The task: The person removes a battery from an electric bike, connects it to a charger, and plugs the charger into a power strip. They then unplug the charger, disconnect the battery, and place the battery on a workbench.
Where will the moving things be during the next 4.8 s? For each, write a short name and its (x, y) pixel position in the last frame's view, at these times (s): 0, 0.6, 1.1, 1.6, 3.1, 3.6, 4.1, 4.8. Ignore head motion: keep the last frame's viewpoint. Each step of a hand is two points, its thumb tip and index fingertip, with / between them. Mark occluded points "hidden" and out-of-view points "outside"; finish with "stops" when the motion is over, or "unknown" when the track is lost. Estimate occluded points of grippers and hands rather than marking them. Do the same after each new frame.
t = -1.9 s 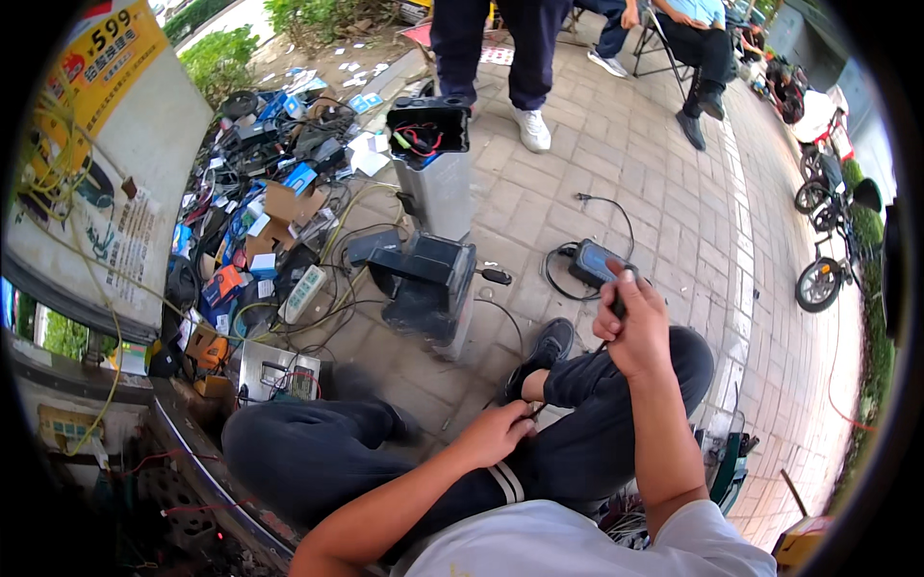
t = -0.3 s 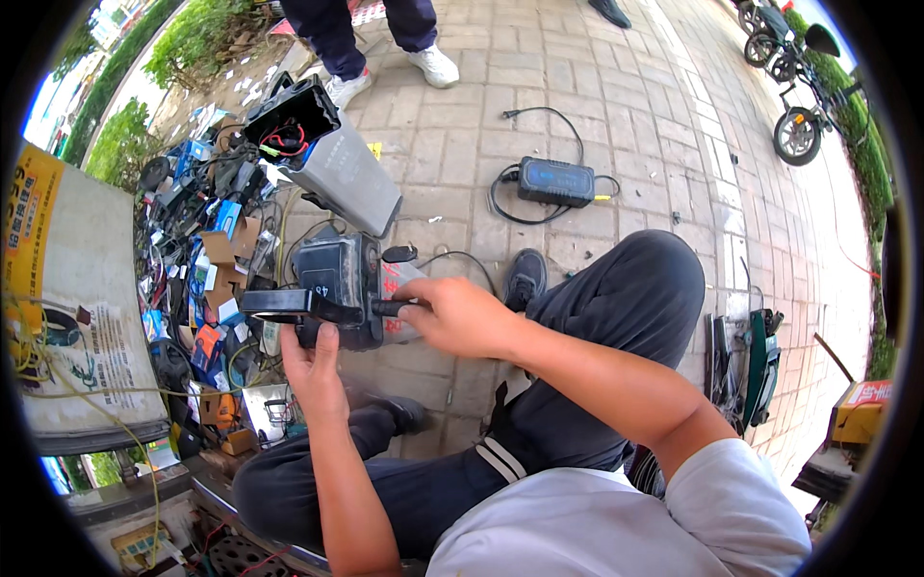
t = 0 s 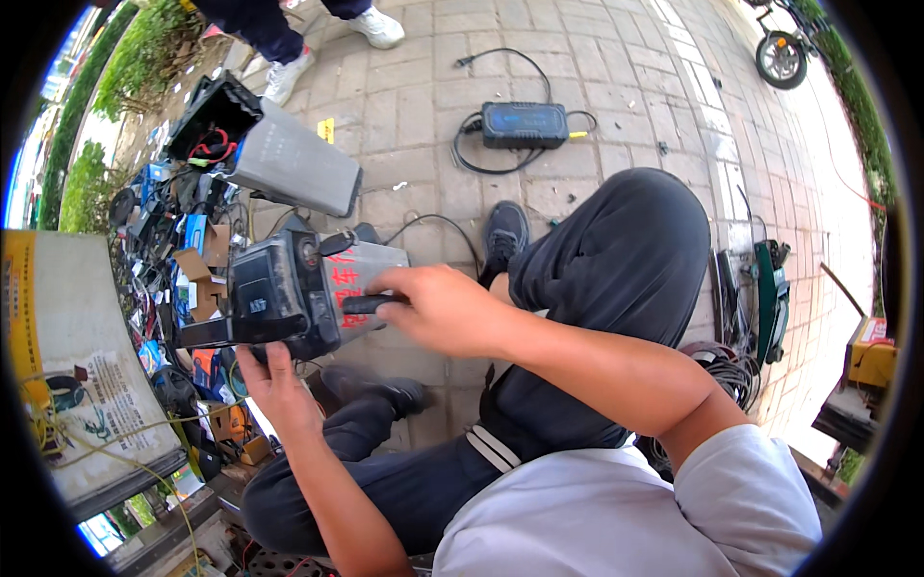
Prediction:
silver 48V battery with red lettering: (310, 293) (306, 294) (304, 291) (281, 297) (320, 295) stops
black charger with red indicator light: (364, 304) (372, 323) (361, 308) (409, 273) (342, 259) stops
black charger with yellow side label: (284, 241) (284, 241) (284, 241) (284, 241) (284, 241) (194, 273) (214, 249) (291, 226)
left hand: (268, 341)/(247, 322) (270, 346)/(245, 321) (276, 344)/(253, 318) (296, 335)/(273, 313) (243, 319)/(244, 320) (153, 347)/(158, 342) (49, 265)/(51, 261) (298, 236)/(292, 212)
right hand: (387, 313)/(376, 292) (392, 316)/(365, 306) (369, 315)/(360, 298) (361, 301)/(353, 286) (636, 144)/(635, 132) (633, 145)/(629, 135) (585, 154)/(581, 143) (603, 171)/(596, 158)

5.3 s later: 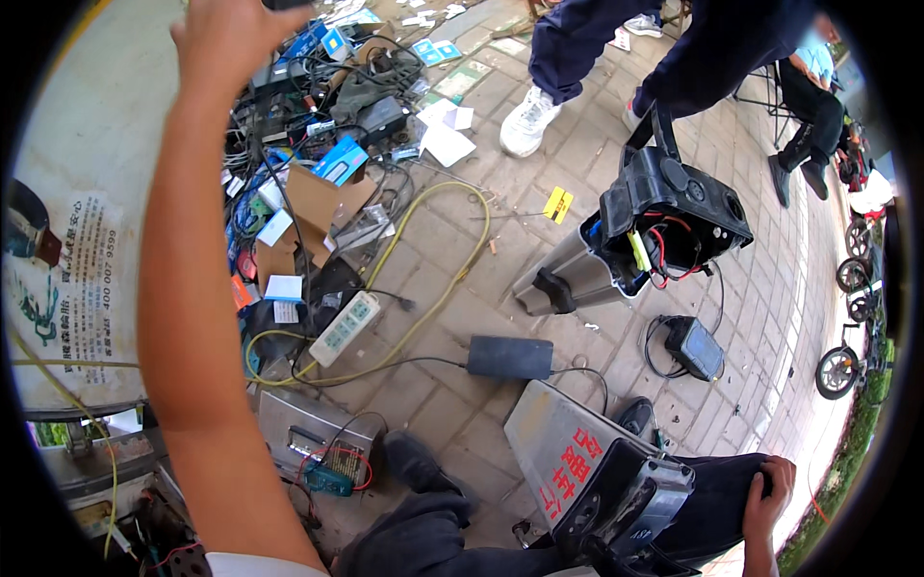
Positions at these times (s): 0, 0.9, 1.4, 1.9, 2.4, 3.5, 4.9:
black charger with yellow side label: (286, 4) (285, 153) stops
left hand: (295, 11)/outside (337, 299)/(345, 281) (368, 308)/(367, 300) (191, 174)/(181, 171) (434, 321)/(419, 322) (340, 323)/(338, 322) (463, 516)/(448, 499)

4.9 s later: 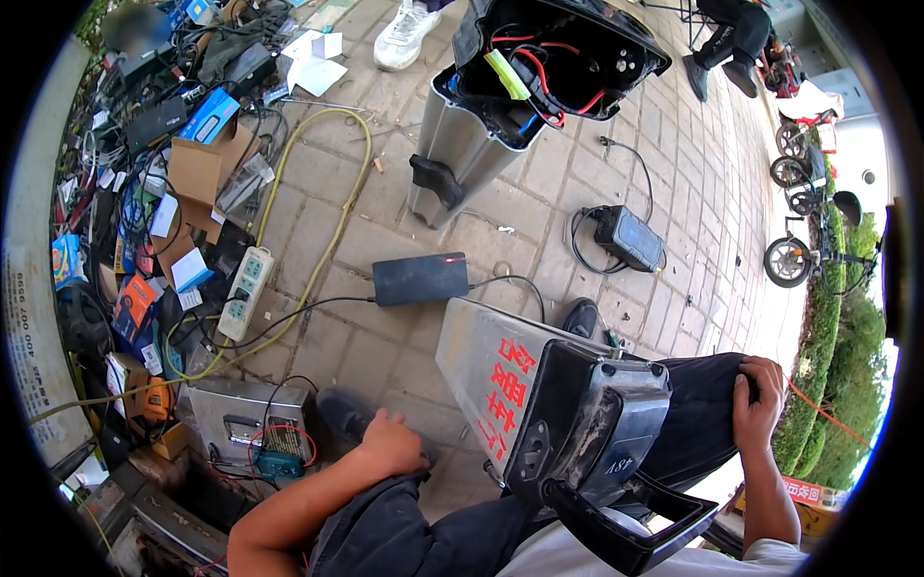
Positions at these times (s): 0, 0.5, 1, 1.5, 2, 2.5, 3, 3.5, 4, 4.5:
silver 48V battery with red lettering: (549, 404) (549, 404) (549, 404) (549, 404) (549, 404) (549, 404) (549, 404) (549, 391) (589, 409) (595, 369)
white power strip: (245, 293) (245, 293) (245, 293) (245, 293) (245, 279) (278, 305) stops
left hand: (423, 468)/(403, 453) (444, 415)/(436, 387) (306, 364)/(329, 346) (239, 296)/(229, 282) (249, 307)/(246, 308) (297, 323)/(268, 305) outside (560, 426)/(455, 418) (592, 411)/(498, 406) (621, 411)/(513, 398)
right hand: (746, 380)/(747, 371) (745, 382)/(747, 374) (744, 380)/(748, 371) (747, 376)/(748, 369) (741, 356)/(742, 351) (734, 351)/(740, 347) (569, 427)/(585, 380) (565, 419)/(580, 374) (729, 342)/(723, 131) (661, 332)/(655, 266)

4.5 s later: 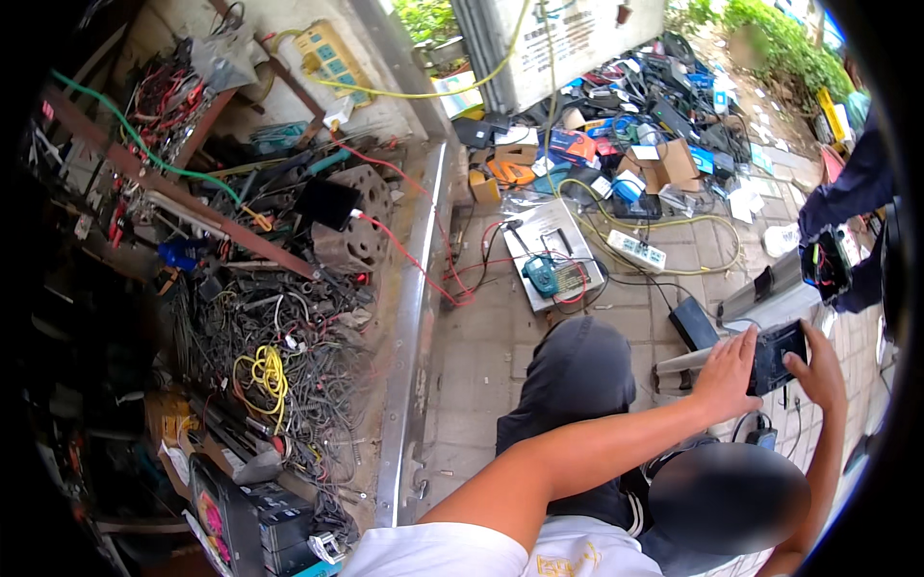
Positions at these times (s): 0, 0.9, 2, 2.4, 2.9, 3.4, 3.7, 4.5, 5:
silver 48V battery with red lettering: (762, 361) (804, 382) (815, 366) (841, 368) (841, 368) (841, 368) hidden hidden hidden
left hand: (752, 400)/(745, 319) (764, 396)/(772, 324) (553, 350)/(582, 321) (556, 387)/(590, 366) (564, 406)/(562, 392) (537, 532)/(512, 515) outside/(550, 576) outside (788, 410)/(792, 392)
right hand: (793, 362)/(806, 324) (843, 332)/(838, 321) (860, 333)/(861, 339) (773, 480)/(788, 463) (762, 484)/(768, 473) (726, 556)/(698, 541) (743, 485)/(725, 476) (472, 216)/(484, 242) (314, 305)/(326, 307)

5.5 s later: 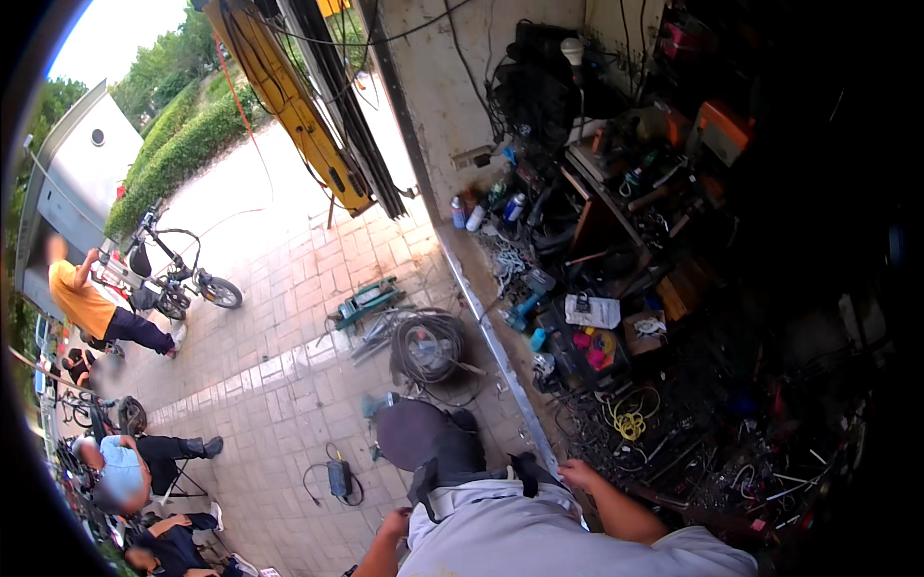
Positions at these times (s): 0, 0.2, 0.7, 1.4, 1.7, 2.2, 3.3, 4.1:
left hand: (412, 515)/(404, 509) (357, 444)/(334, 439) (436, 441)/(435, 444) (414, 455)/(413, 460) (413, 443)/(411, 450) (438, 436)/(436, 441) (442, 273)/(418, 266) (459, 219)/(444, 214)
right hand: (554, 470)/(553, 470) (561, 472)/(561, 476) (541, 430)/(544, 433) (518, 398)/(523, 402) (525, 398)/(530, 399) (513, 409)/(523, 410) (521, 339)/(522, 343) (587, 146)/(590, 142)

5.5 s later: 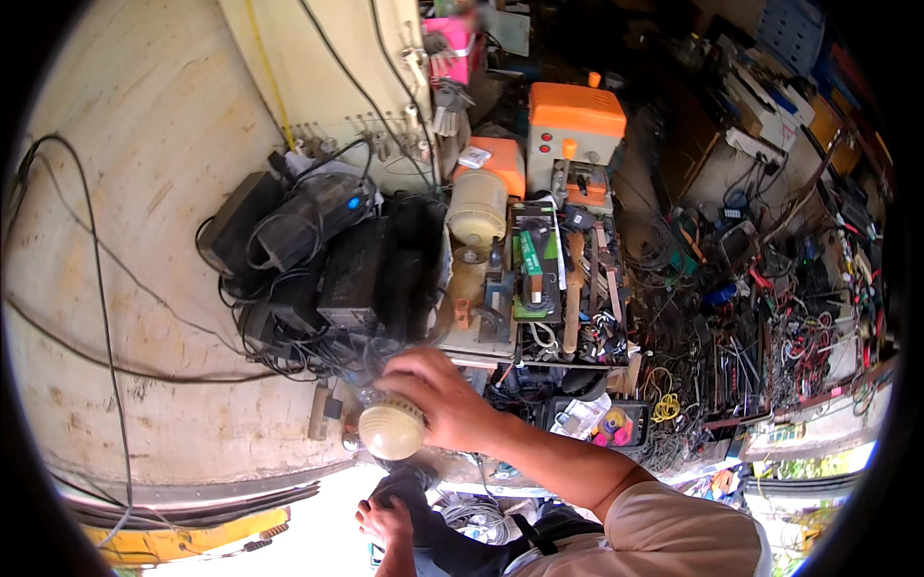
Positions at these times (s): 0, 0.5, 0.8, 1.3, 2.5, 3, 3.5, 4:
black charger with blue sticker: (315, 219) (315, 219) (315, 219) (315, 219) (315, 219) (315, 219) (315, 219) (302, 268)
left hand: (395, 500)/(376, 503) (402, 497)/(384, 500) (400, 497)/(383, 498) (467, 474)/(453, 473) (456, 508)/(443, 505) (471, 526)/(436, 514) (478, 488)/(462, 471) (262, 294)/(248, 261)
right hand: (397, 420)/(382, 386) (407, 429)/(387, 393) (432, 446)/(433, 402) outside outside (622, 483)/(624, 477) (381, 198)/(386, 192) (303, 269)/(334, 230)

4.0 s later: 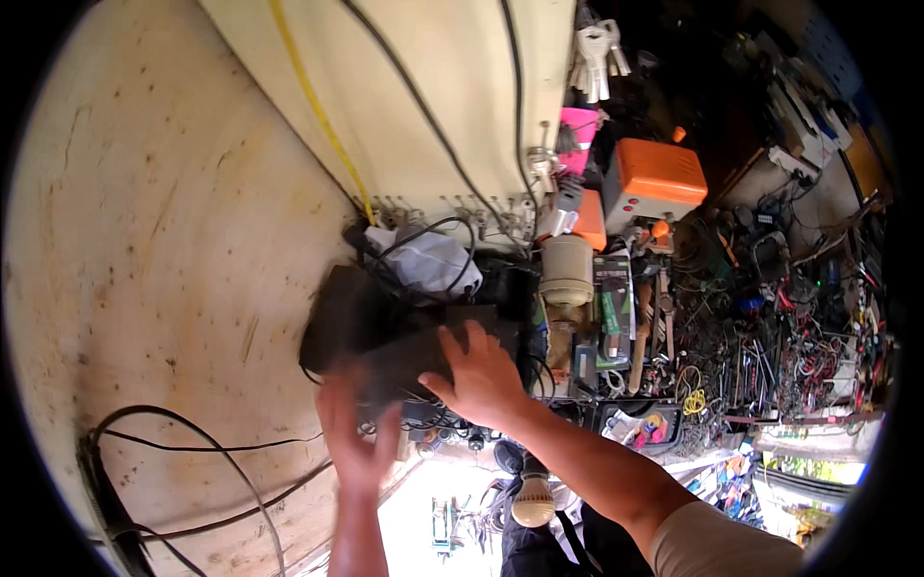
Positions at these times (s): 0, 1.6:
black charger with blue sticker: (411, 361) (428, 374)
white plastic bag: (427, 260) (662, 323)
left hand: (393, 411)/(369, 381) (413, 386)/(380, 361)
right hand: (425, 377)/(445, 328) (681, 356)/(673, 338)

